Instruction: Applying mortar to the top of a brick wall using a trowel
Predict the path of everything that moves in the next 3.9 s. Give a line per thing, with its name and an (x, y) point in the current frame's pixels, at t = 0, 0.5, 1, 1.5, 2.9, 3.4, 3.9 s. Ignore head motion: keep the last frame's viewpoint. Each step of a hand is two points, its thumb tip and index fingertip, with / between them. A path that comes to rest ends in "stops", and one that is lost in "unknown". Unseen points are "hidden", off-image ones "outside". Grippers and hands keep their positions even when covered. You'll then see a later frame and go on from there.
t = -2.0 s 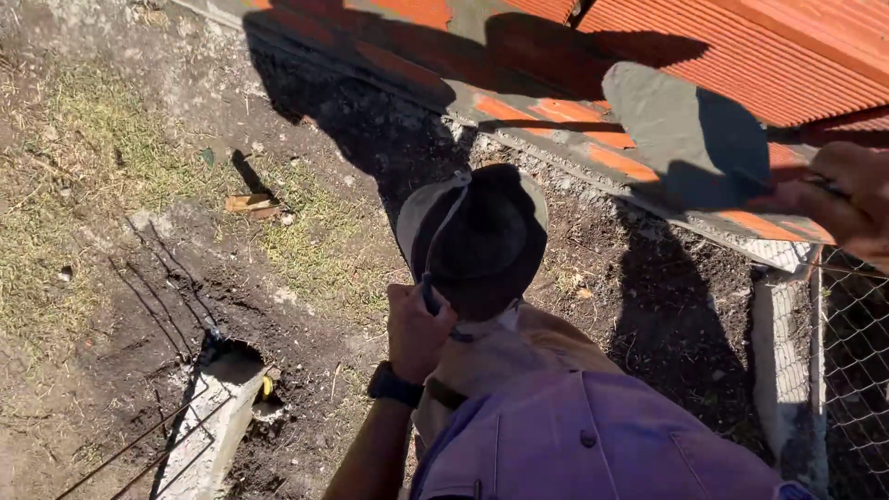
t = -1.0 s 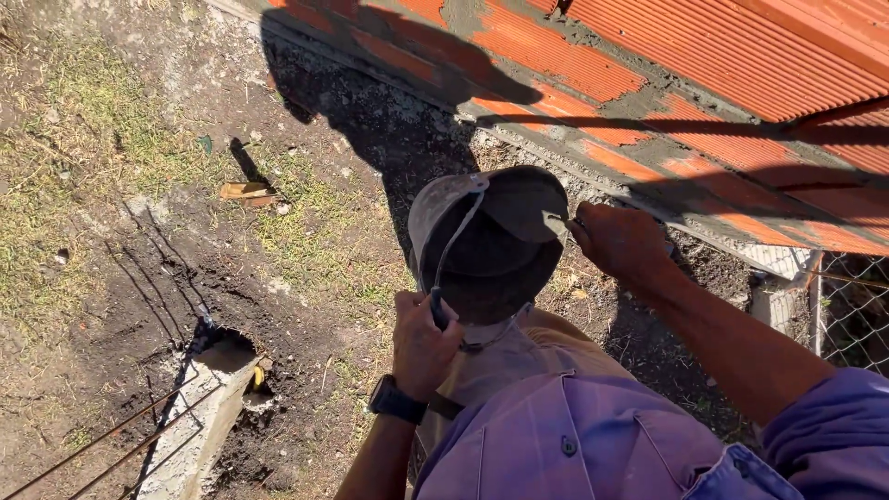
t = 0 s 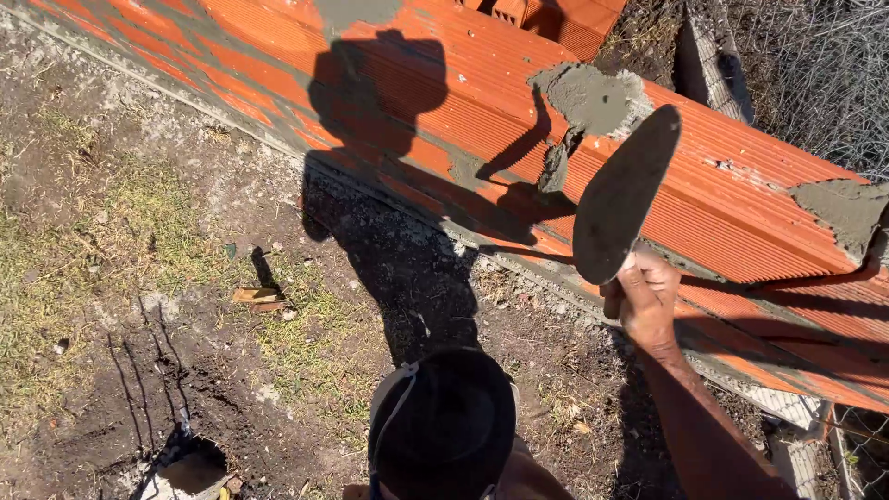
metal trowel with wooden handle: (621, 206) (573, 279) (609, 254) (642, 191) (517, 390) (522, 359) (532, 370)
black mortar bucket: (451, 406) (441, 417) (445, 409) (449, 406) (457, 380) (466, 386) (465, 380)
right hand: (622, 264)/(611, 293) (608, 344)/(624, 374) (609, 276)/(621, 290) (646, 263)/(653, 300) (568, 412)/(572, 413) (566, 381)/(578, 377) (611, 405)/(619, 400)

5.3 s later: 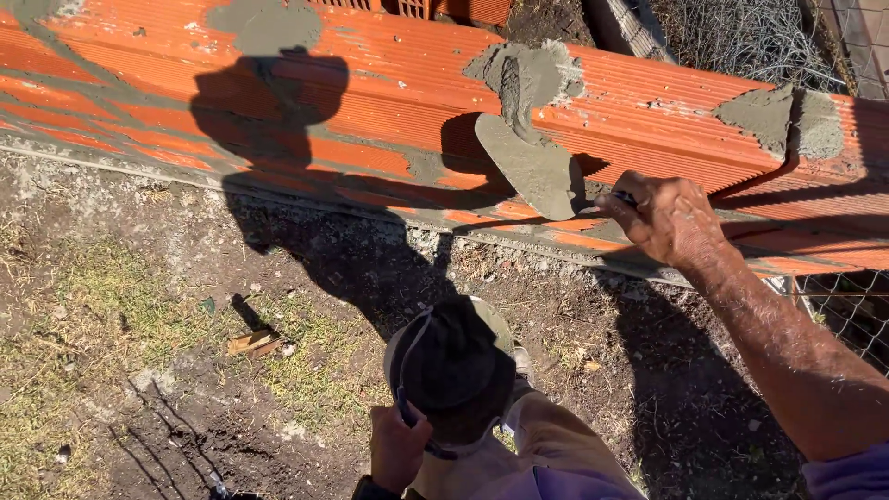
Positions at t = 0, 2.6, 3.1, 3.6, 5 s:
metal trowel with wooden handle: (539, 175) (544, 312) (777, 277) (499, 197) (527, 351)
black mortar bucket: (450, 368) (454, 398) (440, 387) (427, 378) (494, 381)
left hand: (420, 414)/(414, 423) (403, 437)/(394, 450) unknown
right hand: (603, 202)/(625, 206) (585, 386)/(586, 383) (742, 323)/(726, 330) (469, 222)/(456, 233) (559, 371)/(572, 373)

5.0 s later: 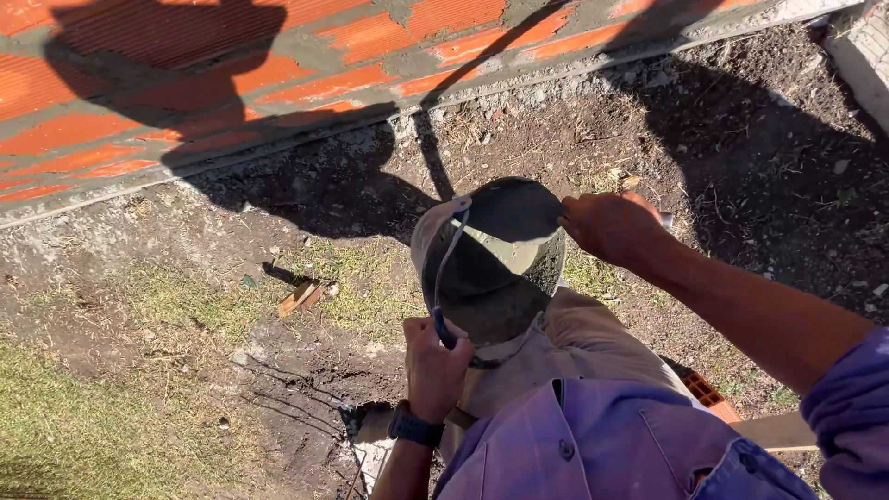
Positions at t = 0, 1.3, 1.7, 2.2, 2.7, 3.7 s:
metal trowel with wooden handle: (520, 214) (578, 177) (592, 7) (570, 78) outside (713, 9)
black mortar bucket: (488, 264) (502, 244) (483, 268) (470, 259) (471, 276) (446, 232)
left hand: (460, 344)/(459, 340) (469, 326)/(466, 327) (454, 353)/(452, 347) (439, 340)/(439, 339) (430, 348)/(428, 351) (404, 304)/(385, 301)
right hand: (561, 221)/(578, 217) (642, 190)/(669, 183) outside (633, 122)/(663, 135) outside (672, 97)/(659, 109)

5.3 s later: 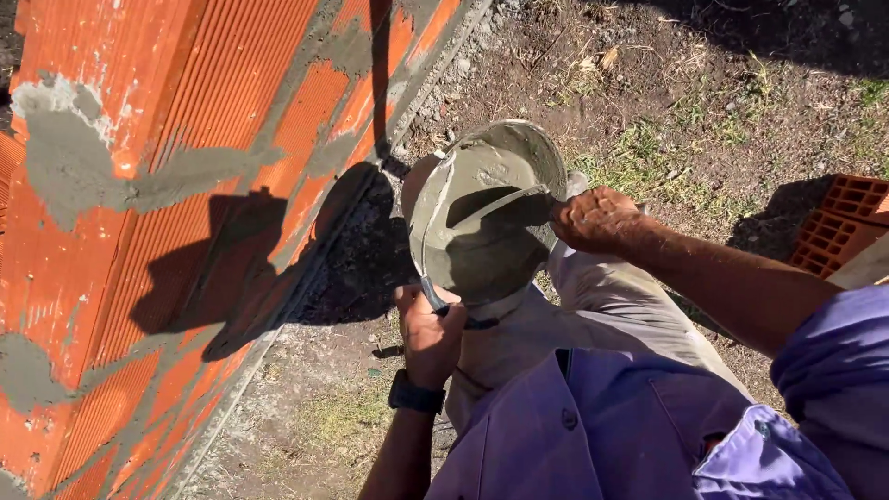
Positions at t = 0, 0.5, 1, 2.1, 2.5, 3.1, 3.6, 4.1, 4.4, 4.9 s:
metal trowel with wooden handle: (508, 207) (530, 235) (511, 248) (561, 44) (434, 64) (377, 29) outside (357, 51) (349, 114) (395, 47)
black mortar bucket: (486, 215) (516, 208) (508, 217) (425, 252) (419, 243) (424, 242) (423, 243) (427, 235) (434, 232) (447, 225)
left hand: (457, 309)/(456, 313) (483, 303)/(476, 296) (459, 308)/(456, 295) (369, 304)/(366, 299) (361, 283)/(352, 283) (359, 292)/(348, 290) (350, 276)/(349, 280) (365, 288)/(351, 282) unknown
right hand: (579, 210)/(578, 211) (567, 249)/(598, 244) (554, 280)/(584, 296) (469, 73)/(462, 88) (441, 122)/(441, 142) (370, 85)/(363, 91) outside (358, 105)/(359, 126) (368, 172)/(369, 196) (396, 58)/(390, 68)

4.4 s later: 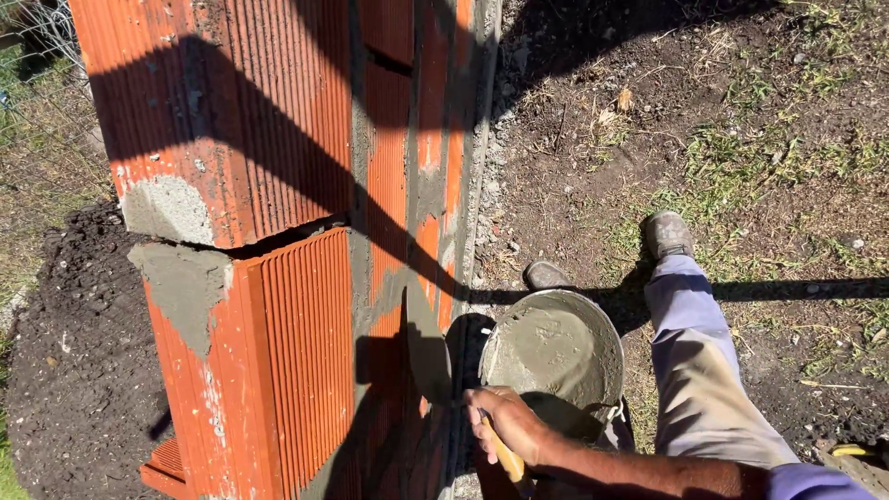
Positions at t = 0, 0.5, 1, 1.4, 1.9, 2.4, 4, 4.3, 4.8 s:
metal trowel with wooden handle: (429, 354) (439, 272) (439, 111) (594, 294) (630, 274) (633, 347) (451, 107) (517, 173) (426, 92)
black mortar bucket: (555, 372) (564, 367) (561, 365) (561, 360) (610, 346) (626, 320) (526, 355) (526, 352) (524, 347)
right hand: (467, 397)/(480, 424) (443, 279)/(443, 293) (455, 124)/(459, 147) (616, 370)/(637, 373) (733, 305)/(746, 313) (702, 369)/(690, 333) (455, 204)/(467, 197) (560, 243)/(575, 260) (454, 134)/(456, 160)

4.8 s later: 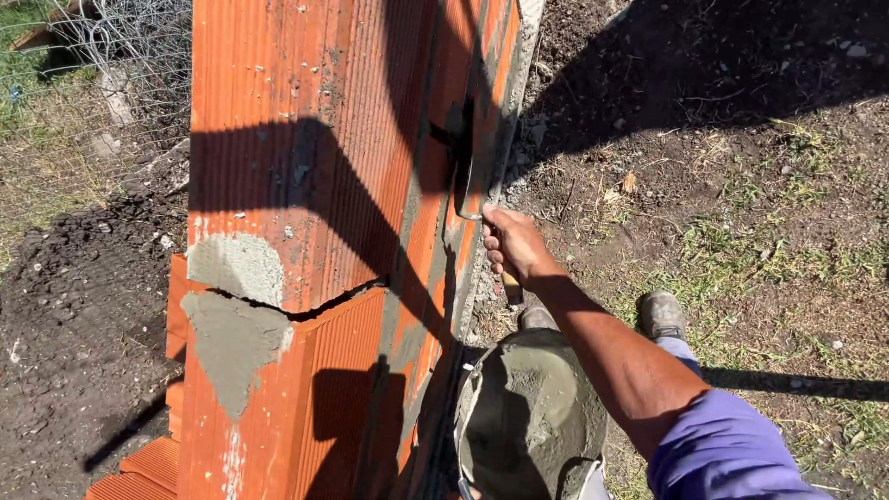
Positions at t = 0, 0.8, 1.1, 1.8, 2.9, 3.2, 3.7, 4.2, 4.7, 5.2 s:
metal trowel with wooden handle: (468, 160) (446, 276) (590, 369) (590, 435) (509, 179) (536, 206) (455, 172) (471, 249) (492, 166) (481, 145)
black mortar bucket: (520, 414) (521, 405) (549, 406) (576, 388) (524, 393) (514, 393) (511, 395) (508, 398) (504, 393) (499, 394)
right hand: (489, 202)/(486, 226) (494, 319)/(513, 344) (685, 413)/(698, 432) (665, 477)/(660, 470) (496, 298)/(498, 309) (549, 271)/(543, 287) (483, 229)/(490, 251) (514, 316)/(517, 339) (473, 208)/(476, 224) (449, 236)/(459, 272)

